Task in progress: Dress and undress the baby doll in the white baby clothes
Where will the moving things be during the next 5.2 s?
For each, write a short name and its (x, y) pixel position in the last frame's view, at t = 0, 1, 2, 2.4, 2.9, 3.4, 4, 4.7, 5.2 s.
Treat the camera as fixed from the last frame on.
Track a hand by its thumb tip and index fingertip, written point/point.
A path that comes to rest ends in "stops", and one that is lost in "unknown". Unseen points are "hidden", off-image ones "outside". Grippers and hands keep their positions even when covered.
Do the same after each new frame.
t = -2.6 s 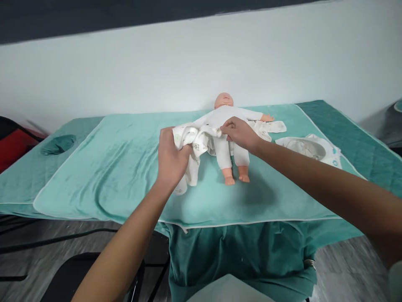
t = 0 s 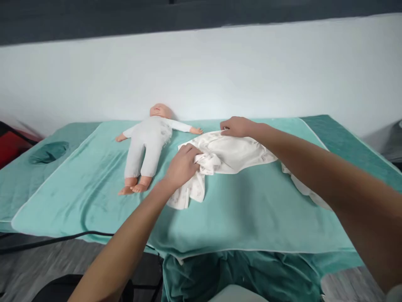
white baby pants with pale print: (190, 180) (254, 209) (72, 293) outside outside outside outside outside outside
white baby shirt with pale print: (234, 153) (268, 184) (84, 296) outside outside outside outside outside outside
white baby shirt with teal print: (301, 185) (301, 185) (301, 185) (301, 185) (301, 185) (301, 185) (321, 171) (244, 168) (245, 163)
white baby pants with teal print: (352, 187) (352, 187) (352, 187) (352, 187) (352, 187) (352, 187) (362, 182) (289, 172) (306, 173)
left hand: (194, 164)/(202, 156) (238, 167)/(226, 135) (66, 300)/(39, 301) outside outside outside (231, 190)/(230, 183) (230, 166)/(231, 162) (221, 162)/(219, 164)
right hand: (223, 136)/(224, 136) (241, 176)/(229, 163) (237, 178)/(231, 175) (238, 183)/(231, 180) (238, 184)/(233, 180) (244, 182)/(237, 178) (311, 183)/(319, 170) (230, 176)/(227, 178) (265, 165)/(255, 154)

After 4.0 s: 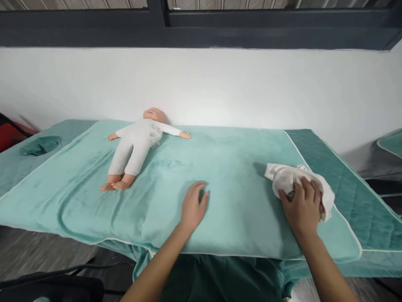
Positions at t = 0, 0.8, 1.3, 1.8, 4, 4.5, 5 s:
white baby shirt with teal print: (288, 180) (215, 171) (219, 168) (217, 161) (215, 154) (221, 169) (227, 187)
white baby pants with teal print: (319, 191) (256, 178) (269, 179) (269, 171) (316, 186) (319, 194) (319, 194)
left hand: (207, 193)/(207, 187) (207, 169)/(210, 166) (200, 166)/(200, 168) (187, 164)/(191, 161) (193, 165)/(194, 162) (199, 179)/(204, 174) (209, 200)/(207, 202)
right hand: (282, 192)/(290, 180) (204, 179)/(202, 181) (242, 171)/(234, 161) (247, 169)/(257, 158) (301, 181)/(304, 170) (256, 191)/(260, 178) (244, 171)/(239, 170)

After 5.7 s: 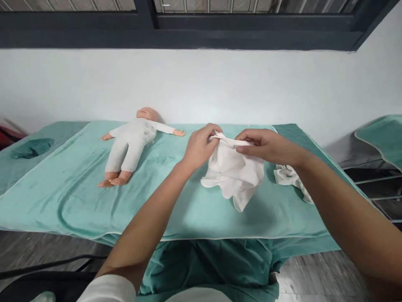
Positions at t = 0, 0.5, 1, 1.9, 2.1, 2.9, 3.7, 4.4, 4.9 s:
white baby shirt with teal print: (234, 169) (235, 154) (223, 165) (214, 177) (214, 175) (215, 167) (213, 160) stops
left hand: (214, 140)/(223, 135) (204, 135)/(206, 133) (181, 144)/(185, 140) (202, 163)/(200, 158) (204, 160)/(199, 148) (205, 151)/(199, 142) (206, 144)/(199, 139) (206, 152)/(197, 146) (205, 175)/(204, 168)
right hand: (237, 149)/(235, 150) (263, 140)/(267, 147) (273, 151)/(272, 148) (217, 164)/(222, 157) (218, 162)/(223, 153) (222, 154)/(229, 143) (218, 145)/(224, 140) (214, 152)/(220, 145) (218, 172)/(219, 166)

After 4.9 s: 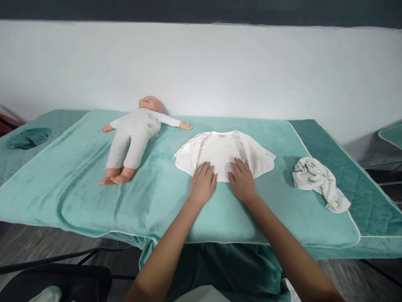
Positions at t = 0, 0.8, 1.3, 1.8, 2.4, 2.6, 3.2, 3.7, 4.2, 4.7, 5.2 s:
left hand: (215, 175)/(214, 167) (208, 177)/(207, 182) (188, 167)/(189, 164) (169, 149)/(169, 150) (165, 143)/(164, 144) (165, 143)/(164, 144) (166, 147)/(165, 146) (168, 148)/(168, 145) (211, 171)/(212, 172) (218, 175)/(212, 182) (210, 168)/(205, 178)
right hand: (230, 172)/(231, 165) (237, 172)/(239, 178) (221, 151)/(229, 143) (221, 153)/(225, 145) (199, 158)/(199, 149) (199, 153)/(202, 144) (208, 146)/(215, 138) (266, 148)/(269, 151) (277, 139)/(280, 141) (252, 152)/(255, 144) (258, 151)/(259, 145)

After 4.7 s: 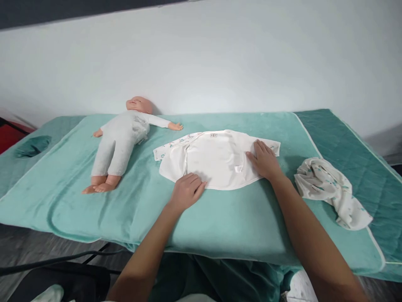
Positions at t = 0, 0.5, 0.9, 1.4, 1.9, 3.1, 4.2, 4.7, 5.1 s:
baby doll: (125, 130) (125, 130) (125, 130) (125, 130) (125, 130) (125, 130) (125, 130) (124, 131) (133, 133)
left hand: (204, 182)/(198, 191) (196, 174)/(191, 186) (190, 172)/(186, 184) (194, 175)/(190, 186) (195, 175)/(191, 186) (205, 149)/(198, 141) (138, 189)/(142, 172) (104, 145)/(106, 142) (104, 133)/(120, 142)
right hand: (248, 153)/(252, 144) (254, 152)/(257, 144) (245, 173)/(243, 171) (231, 188)/(230, 186) (230, 186)/(235, 193) (212, 151)/(222, 141) (181, 178)/(189, 160) (141, 113)/(155, 105) (125, 108)/(137, 106)

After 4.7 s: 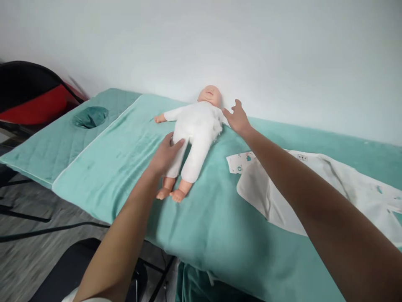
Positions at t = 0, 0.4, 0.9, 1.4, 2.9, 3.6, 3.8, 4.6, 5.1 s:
baby doll: (197, 125) (199, 127) (258, 132) (317, 172) (331, 187) (326, 184) (327, 184) (327, 182) (311, 174)
white baby shirt with teal print: (308, 191) (308, 191) (308, 191) (308, 191) (271, 187) (277, 191) (278, 191) (272, 188) (278, 189)
left hand: (184, 139)/(179, 133) (184, 125)/(193, 137) (256, 136)/(254, 141) (353, 193)/(325, 177) (253, 159)/(257, 161) (265, 158)/(265, 165) (267, 160)/(266, 167) (278, 164)/(272, 160) (299, 150)/(296, 160)
right hand: (222, 108)/(235, 100) (206, 98)/(213, 97) (271, 96)/(275, 97) (338, 136)/(353, 127) (281, 163)/(285, 160) (276, 163)/(283, 159) (277, 163)/(285, 159) (350, 164)/(342, 153) (373, 173)/(357, 159)

